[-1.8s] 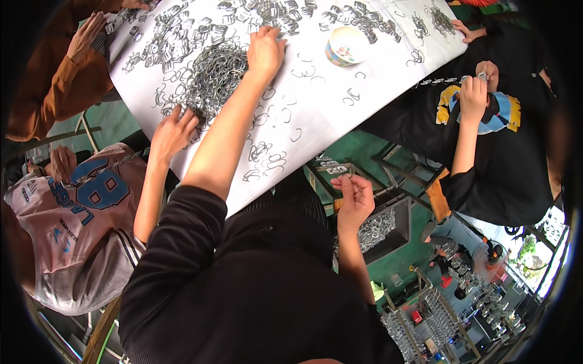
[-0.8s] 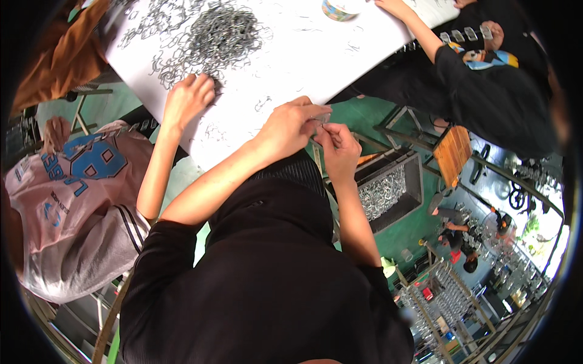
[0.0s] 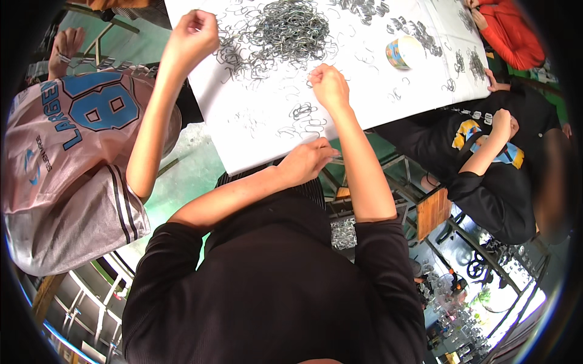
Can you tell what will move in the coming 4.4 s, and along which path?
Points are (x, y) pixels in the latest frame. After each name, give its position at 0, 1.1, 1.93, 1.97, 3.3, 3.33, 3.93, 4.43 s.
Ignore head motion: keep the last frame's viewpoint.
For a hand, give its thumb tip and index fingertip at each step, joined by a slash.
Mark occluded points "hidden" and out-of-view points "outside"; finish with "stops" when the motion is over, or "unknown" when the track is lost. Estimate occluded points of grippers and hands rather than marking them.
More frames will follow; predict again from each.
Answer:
chain of metal buckles and hooks: (335, 157) (370, 147) (343, 155) (346, 159) (348, 188) (349, 186) (341, 180) (334, 175)
left hand: (328, 161)/(336, 155) (362, 18)/(358, 11) (347, 19)/(341, 14) (352, 28)/(346, 23) (339, 189)/(347, 187) (336, 189)/(344, 186) (325, 183)/(331, 178) (328, 177)/(332, 173)
right hand: (315, 79)/(317, 78) (376, 163)/(386, 169) (345, 165)/(349, 166) (347, 169)/(350, 170) (353, 192)/(360, 192) (358, 192)/(363, 191) (307, 30)/(315, 9) (336, 81)/(317, 69)

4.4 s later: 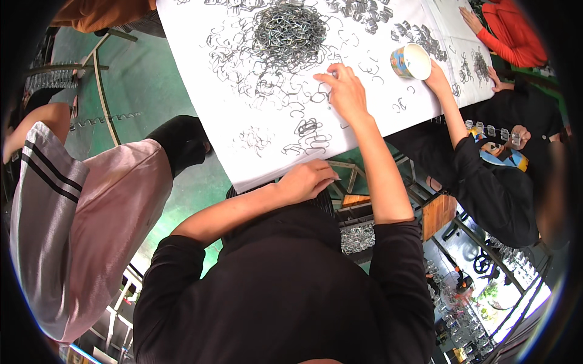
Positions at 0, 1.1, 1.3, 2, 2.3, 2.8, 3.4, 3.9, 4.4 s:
chain of metal buckles and hooks: (336, 180) (343, 178) (349, 170) (373, 165) (374, 163) (370, 163) (367, 167) stops
metal buckle: hidden hidden hidden hidden hidden (373, 127) (370, 162) hidden hidden
curved wire hook: hidden (326, 83) (363, 128) hidden hidden hidden hidden hidden hidden
curved wire hook: hidden hidden hidden hidden hidden hidden hidden (343, 45) (386, 104)
left hand: (330, 182)/(334, 178) (334, 178)/(342, 173) (338, 173)/(348, 169) (368, 144)/(381, 134) (367, 26)/(359, 16) (375, 134)/(379, 130) (369, 167)/(374, 164) (358, 173)/(368, 167) (360, 173)/(367, 166)
right hand: (337, 89)/(318, 77) (325, 86)/(331, 82) (363, 131)/(376, 122) (379, 181)/(393, 184) (380, 182)/(395, 185) (375, 175)/(388, 177) (364, 171)/(376, 171) (346, 42)/(350, 43) (386, 108)/(392, 108)

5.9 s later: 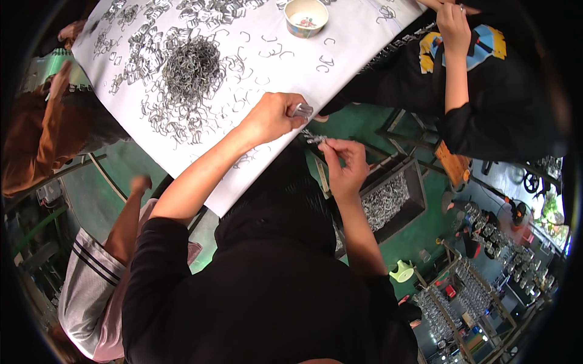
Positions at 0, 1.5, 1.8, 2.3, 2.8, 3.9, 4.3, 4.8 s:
chain of metal buckles and hooks: (313, 138) (303, 153) (303, 145) (327, 139) (319, 134) (300, 157) (303, 152) (296, 156)
metal buckle: hidden hidden hidden hidden hidden (260, 47) (302, 140) (296, 155)
curved wire hook: hidden (278, 83) (315, 149) (331, 135) hidden hidden hidden hidden
left hand: (300, 122)/(303, 113) (296, 162)/(299, 155) (296, 152)/(302, 141) (309, 149)/(317, 133) (247, 18)/(241, 14) (269, 47)/(265, 47) (299, 152)/(312, 132) (290, 161)/(295, 153)
right hand: (326, 145)/(335, 143) (279, 88)/(283, 86) (321, 149)/(334, 144) (330, 144)/(343, 146) (335, 150)/(348, 152) (313, 166)/(323, 170) (308, 155)/(316, 159) (317, 137)/(319, 135)

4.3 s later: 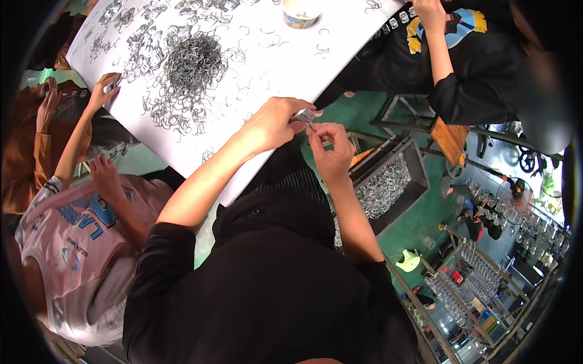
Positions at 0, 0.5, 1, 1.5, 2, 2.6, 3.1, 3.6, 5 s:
chain of metal buckles and hooks: (307, 127) (300, 133) (304, 137) (310, 131) (326, 123) (326, 122) (320, 130) hidden (317, 121)
metal buckle: (305, 116) (300, 132) hidden hidden hidden hidden hidden hidden hidden
metal buckle: hidden hidden hidden hidden hidden (293, 63) (315, 126) hidden hidden
curved wire hook: hidden hidden (272, 82) (326, 127) hidden hidden hidden hidden hidden
left hand: (303, 127)/(314, 108) (295, 139)/(299, 130) (296, 144)/(301, 136) (305, 136)/(306, 127) (253, 41)/(248, 36) (298, 66)/(300, 63) (313, 128)/(317, 120) (296, 148)/(301, 140) (254, 42)/(252, 38)
right hand: (312, 130)/(320, 133) (318, 116)/(319, 114) (275, 84)/(279, 79) (329, 132)/(340, 131) (348, 139)/(363, 139) (341, 134)/(352, 134) (317, 135)/(327, 130) (250, 97)/(252, 93) (340, 136)/(359, 132)

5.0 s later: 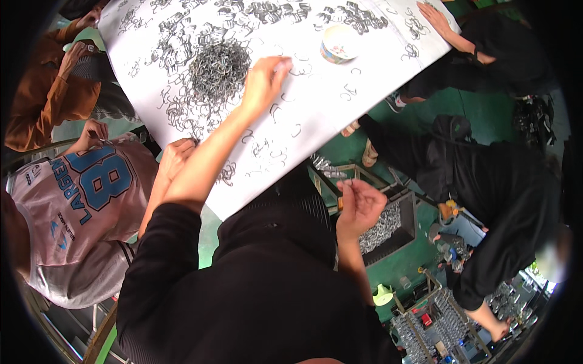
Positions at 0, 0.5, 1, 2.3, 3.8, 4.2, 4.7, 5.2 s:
chain of metal buckles and hooks: (328, 168) (331, 166) (334, 169) (315, 170) (344, 179) (342, 176) (330, 185) (345, 197)
metal buckle: hidden hidden (331, 158) (315, 169) hidden hidden hidden hidden
metal buckle: hidden hidden hidden hidden (261, 11) (336, 141) (331, 152) (352, 180)
left hand: (286, 68)/(286, 62) (273, 21)/(271, 14) (330, 163)/(334, 156) (312, 172)/(318, 164) (271, 17)/(268, 13) (335, 145)/(342, 134) (327, 156)/(333, 145) (342, 182)/(349, 172)
right hand: (345, 187)/(364, 189) (342, 185)/(358, 184) (333, 175)/(346, 174) (340, 153)/(350, 149) (340, 185)/(349, 189) (339, 178)/(352, 184) (329, 185)/(341, 192) (410, 217)/(409, 220)

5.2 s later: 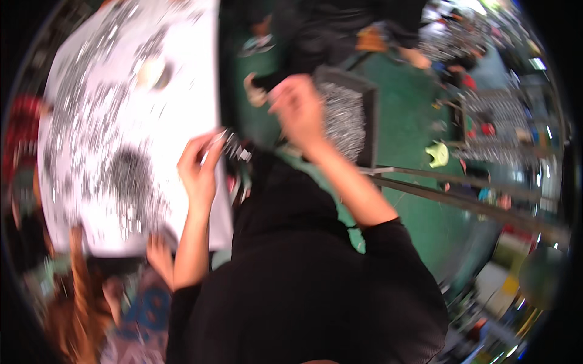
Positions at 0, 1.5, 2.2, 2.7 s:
chain of metal buckles and hooks: (235, 147) hidden hidden (252, 203)
curved wire hook: hidden hidden (171, 200) (180, 175)
left hand: (219, 145)/(214, 136) (241, 182)/(239, 177) (241, 197)/(234, 191) (253, 207)/(249, 199)
right hand: (274, 92)/(280, 93) (168, 179)/(166, 187) (172, 199)/(172, 195) (182, 175)/(182, 171)

